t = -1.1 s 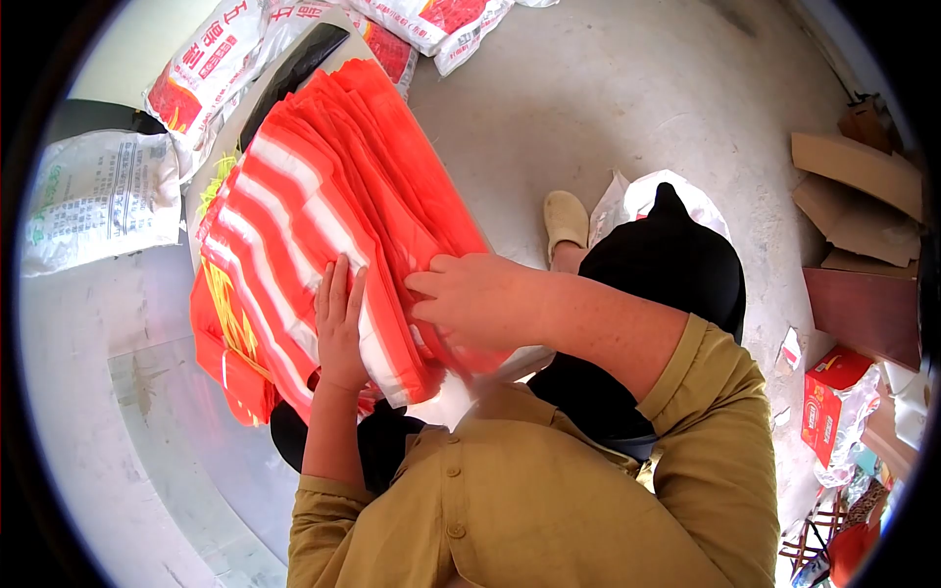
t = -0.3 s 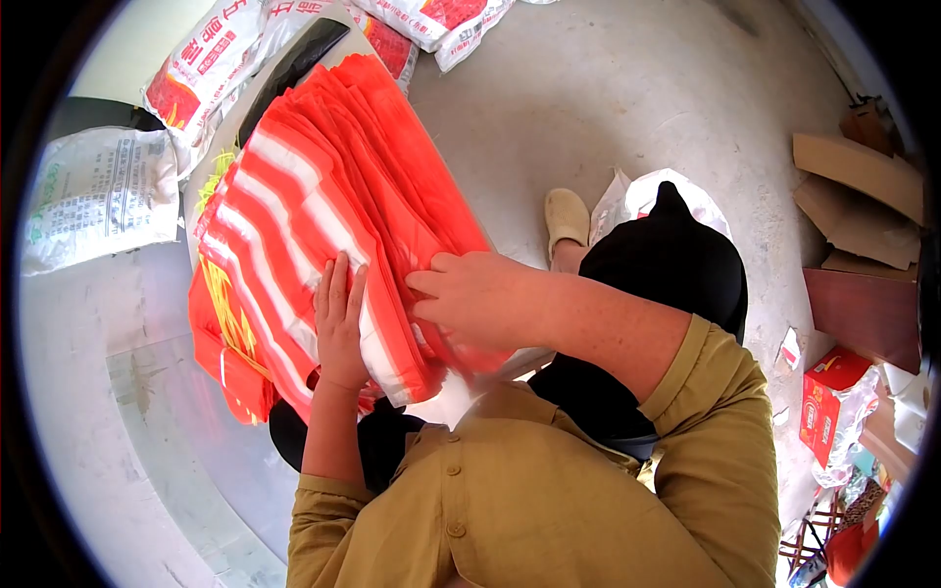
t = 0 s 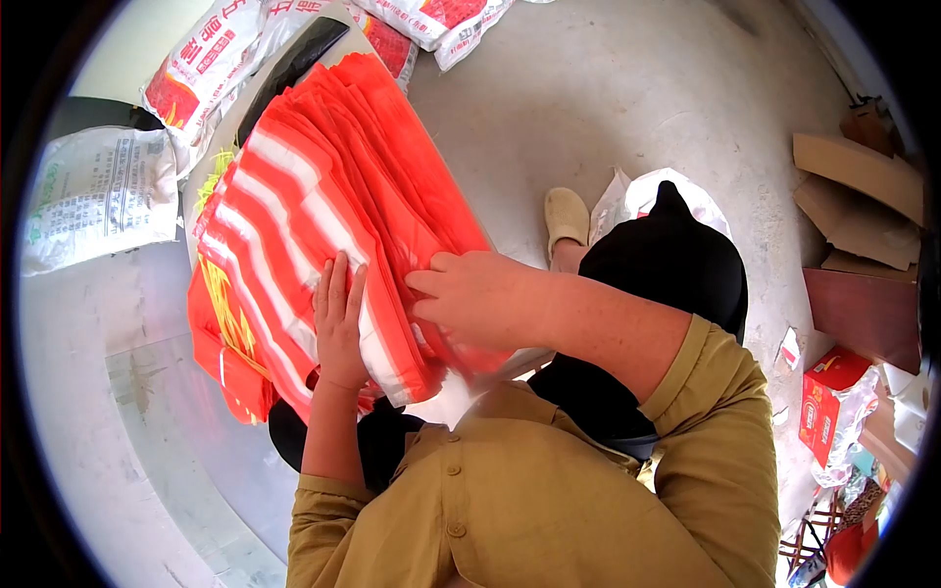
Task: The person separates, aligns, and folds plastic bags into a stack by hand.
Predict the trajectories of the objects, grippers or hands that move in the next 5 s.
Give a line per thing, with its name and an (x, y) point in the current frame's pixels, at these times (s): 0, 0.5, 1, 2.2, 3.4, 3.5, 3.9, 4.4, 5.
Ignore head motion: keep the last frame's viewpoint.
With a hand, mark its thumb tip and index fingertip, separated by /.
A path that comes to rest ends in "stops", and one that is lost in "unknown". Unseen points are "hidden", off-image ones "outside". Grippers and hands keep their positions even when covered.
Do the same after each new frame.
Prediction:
stack of red and white striped plastic bags: (335, 223) (335, 224) (335, 224) (336, 223) (334, 223) (334, 224) (335, 228) (310, 257) (317, 252)
right hand: (455, 325)/(436, 315) (454, 327)/(435, 315) (455, 325)/(433, 314) (453, 325)/(434, 313) (454, 329)/(433, 312) (455, 333)/(433, 314) (440, 333)/(435, 314) (395, 283)/(386, 273) (374, 267)/(357, 211)

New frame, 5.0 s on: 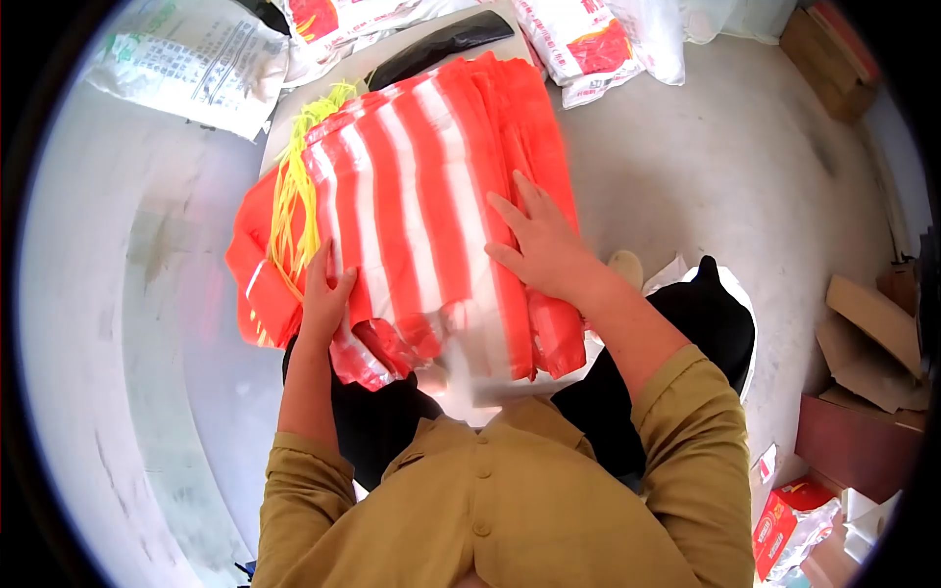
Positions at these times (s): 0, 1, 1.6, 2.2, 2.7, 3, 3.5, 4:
stack of red and white striped plastic bags: (434, 213) (413, 232) (436, 233) (462, 219) (472, 218) (475, 224) (476, 247) (449, 270)
left hand: (351, 269)/(330, 240) (357, 257)/(335, 221) (425, 335)/(452, 274) (426, 294)/(457, 247) (443, 288)/(459, 240) (440, 298)/(465, 243) (421, 339)/(438, 271) (398, 539)/(276, 530)
right hand: (493, 249)/(495, 195) (462, 233)/(468, 197) (471, 312)/(474, 264) (465, 322)/(473, 267) (455, 352)/(454, 310) (466, 351)/(471, 309) (478, 320)/(486, 278) (518, 332)/(531, 288)

